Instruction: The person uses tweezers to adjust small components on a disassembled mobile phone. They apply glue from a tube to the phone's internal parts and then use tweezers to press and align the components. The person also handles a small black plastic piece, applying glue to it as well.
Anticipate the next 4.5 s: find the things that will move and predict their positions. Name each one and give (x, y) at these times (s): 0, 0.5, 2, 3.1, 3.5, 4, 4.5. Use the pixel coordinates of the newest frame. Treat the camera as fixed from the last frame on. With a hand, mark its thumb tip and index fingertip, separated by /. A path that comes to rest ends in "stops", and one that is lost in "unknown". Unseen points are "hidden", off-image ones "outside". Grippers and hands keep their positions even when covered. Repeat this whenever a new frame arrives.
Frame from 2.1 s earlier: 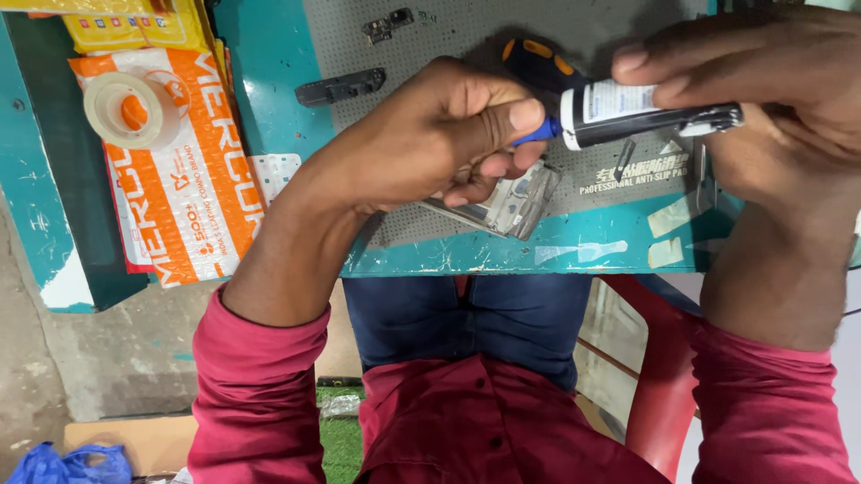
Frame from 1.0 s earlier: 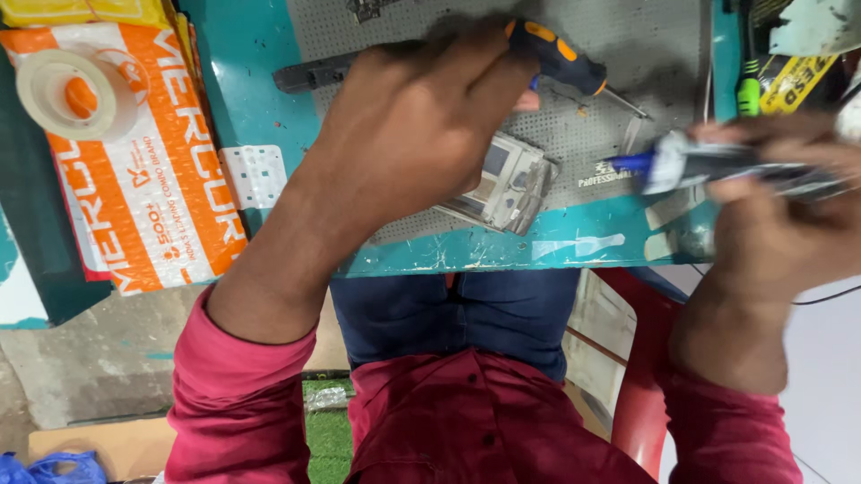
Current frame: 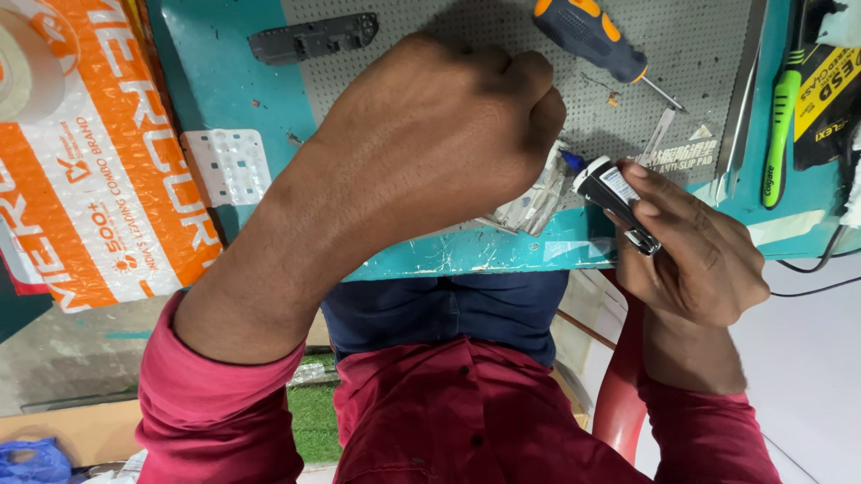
black and blue glue tube: (613, 199) (611, 196) (613, 199) (607, 200) (662, 199) (680, 183) (684, 192)
disassembled phone frame: (527, 199) (524, 201) (524, 207) (525, 205) (536, 195) (551, 210) (551, 210)
left hand: (504, 132)/(496, 117) (504, 134)/(489, 128) (504, 135)/(489, 129) (509, 139)/(494, 127) (518, 136)/(510, 125) (539, 143)/(559, 124) (576, 180)/(610, 148)
right hand: (614, 194)/(647, 195) (609, 194)/(644, 195) (612, 199)/(642, 195) (605, 199)/(636, 197) (667, 204)/(708, 193) (683, 190)/(727, 178) (679, 198)/(734, 190)

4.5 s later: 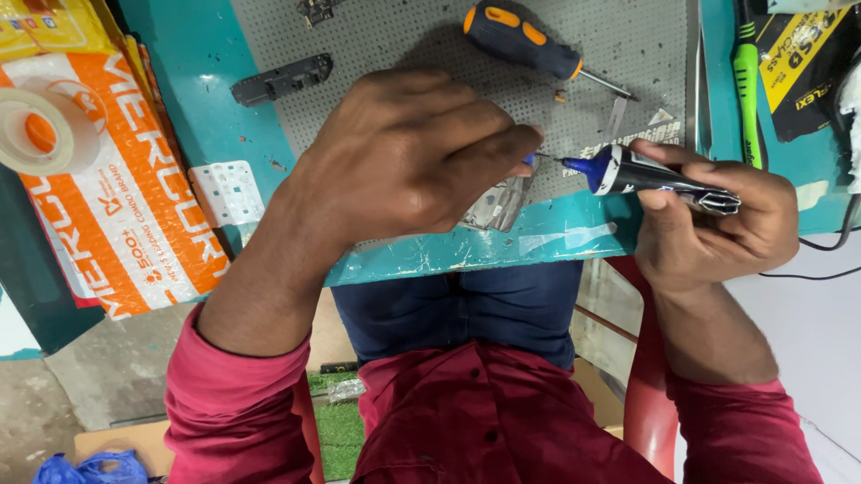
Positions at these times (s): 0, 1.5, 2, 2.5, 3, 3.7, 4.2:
small blue glue cap: (529, 160) (529, 167) hidden hidden hidden hidden (575, 182)
left hand: (508, 177)/(527, 144) (508, 172)/(527, 143) (503, 172)/(539, 140) (522, 187)/(537, 153) (527, 193)/(536, 157) (532, 196)/(544, 150) (537, 167)/(606, 130)
right hand: (646, 185)/(703, 170) (650, 185)/(708, 172) (648, 185)/(708, 171) (650, 195)/(706, 169) (651, 199)/(711, 177) (645, 196)/(704, 174) (626, 180)/(679, 160)

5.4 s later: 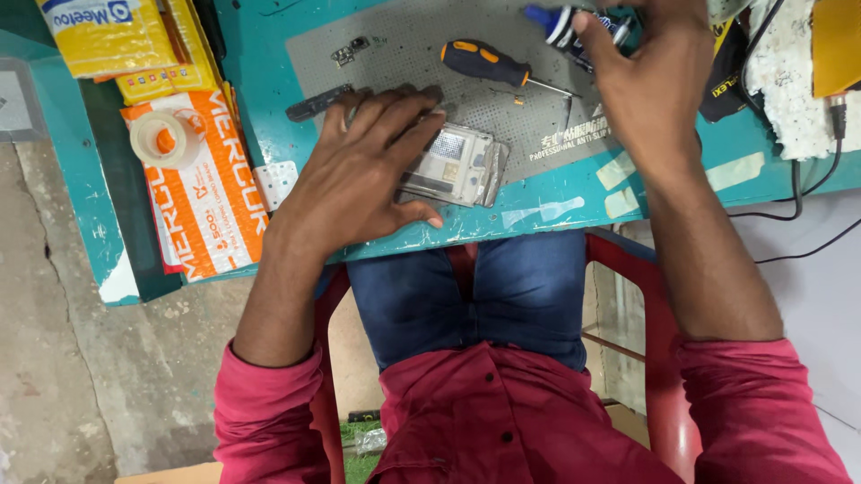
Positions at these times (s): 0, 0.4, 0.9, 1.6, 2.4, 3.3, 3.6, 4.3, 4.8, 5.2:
disassembled phone frame: (439, 159) (430, 153) (430, 152) (426, 123) (424, 121) (422, 144) (422, 113) (413, 119) (401, 115) (407, 120)
tiny orange phone component: (519, 101) (519, 101) hidden hidden (489, 166) (510, 131) (518, 117) (506, 147) stops
left hand: (435, 224)/(437, 115) (434, 208)/(423, 120) (434, 191)/(421, 116) (444, 137)/(451, 110) (451, 137)/(452, 112) (440, 164)/(418, 114) (431, 118)/(413, 88) (418, 130)/(421, 102) (437, 133)/(416, 102) (432, 123)/(423, 109)
right hand: (592, 27)/(618, 10) (551, 108)/(556, 95) (519, 88)/(518, 81) (482, 132)/(477, 118) (484, 140)/(482, 125) (519, 107)/(514, 94) (510, 85)/(498, 80) (485, 118)/(478, 110) (487, 125)/(467, 113) (489, 131)/(469, 117)

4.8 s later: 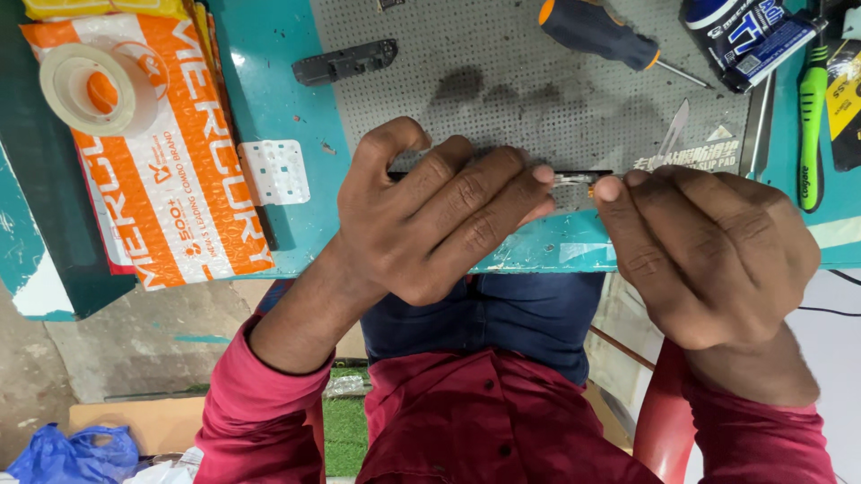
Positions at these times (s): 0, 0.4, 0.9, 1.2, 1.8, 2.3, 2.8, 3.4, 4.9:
disassembled phone frame: (514, 180) (518, 186) (522, 181) (520, 178) (526, 183) (540, 183) (535, 186) stops
tiny orange phone component: (592, 191) (592, 194) (589, 188) (586, 184) (573, 190) (592, 187) (585, 192) (576, 194) (589, 198)
left hand: (546, 196)/(542, 167) (542, 180)/(543, 171) (526, 187)/(553, 166) (524, 191)/(552, 165) (528, 192)/(553, 173) (526, 196)/(569, 175) (527, 202)/(568, 176) (527, 202)/(554, 178) (534, 198)/(550, 180)
right hand: (610, 191)/(596, 180) (609, 197)/(595, 184) (588, 192)/(597, 182) (587, 203)/(597, 191) (592, 201)/(595, 195) (604, 200)/(626, 192) (586, 200)/(600, 193) (581, 199)/(596, 194) (602, 208)/(619, 188)

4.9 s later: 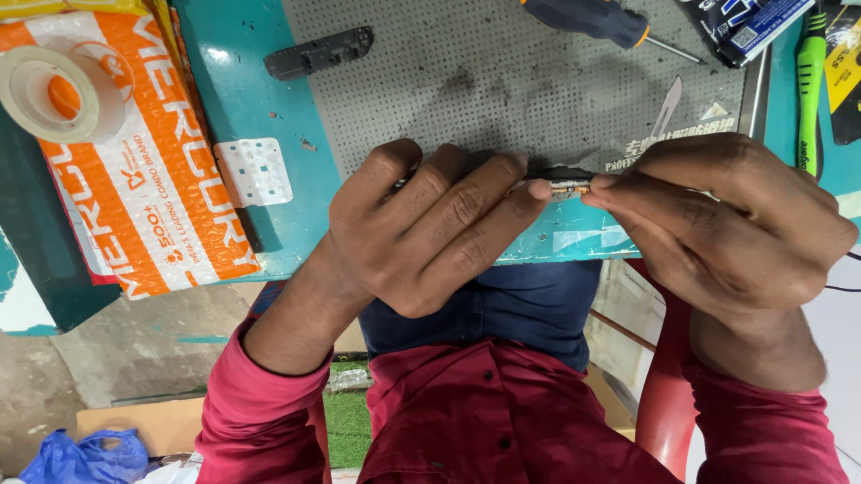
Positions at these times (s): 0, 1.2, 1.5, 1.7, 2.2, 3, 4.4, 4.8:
disassembled phone frame: (514, 181) (518, 183) (521, 185) (519, 184) (522, 182) (523, 182) (513, 158) (510, 150)
tiny orange phone component: (576, 191) (578, 193) (576, 194) (574, 195) (577, 191) (573, 191) (583, 161) (589, 139)
left hand: (517, 194)/(530, 176) (521, 197)/(531, 186) (523, 192)/(528, 189) (528, 188)/(528, 188) (525, 188)/(532, 185) (522, 187)/(548, 185) (521, 184)/(556, 145) (505, 187)/(557, 137)
right hand: (590, 200)/(606, 180) (594, 194)/(610, 184) (593, 198)/(607, 183) (584, 199)/(609, 174) (592, 196)/(609, 184) (590, 191)/(602, 196) (582, 169)/(618, 134) (572, 144)/(583, 133)

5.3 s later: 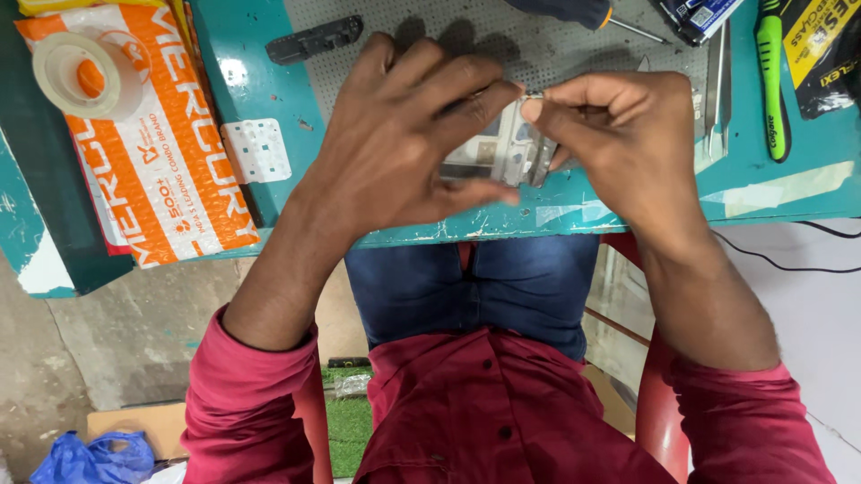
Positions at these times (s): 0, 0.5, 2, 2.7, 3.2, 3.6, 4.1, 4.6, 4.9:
disassembled phone frame: (478, 137) (478, 139) (473, 137) (479, 127) stops
metal tweezers: (717, 89) hidden hidden (703, 187) (628, 204) (588, 201) stops
left hand: (498, 188)/(503, 99) (484, 201)/(489, 88) (492, 207)/(493, 85) (498, 199)/(494, 79) (498, 191)/(495, 72) (503, 189)/(497, 71) (502, 191)/(497, 70) (503, 192)/(510, 83) (506, 190)/(511, 83)
right hand: (529, 108)/(531, 107) (607, 69)/(631, 39) (778, 116)/(785, 115) (666, 184)/(694, 166) (598, 166)/(607, 166) (563, 171)/(575, 166) (562, 173)/(574, 165) (557, 163)/(571, 157) (556, 163)/(568, 160)

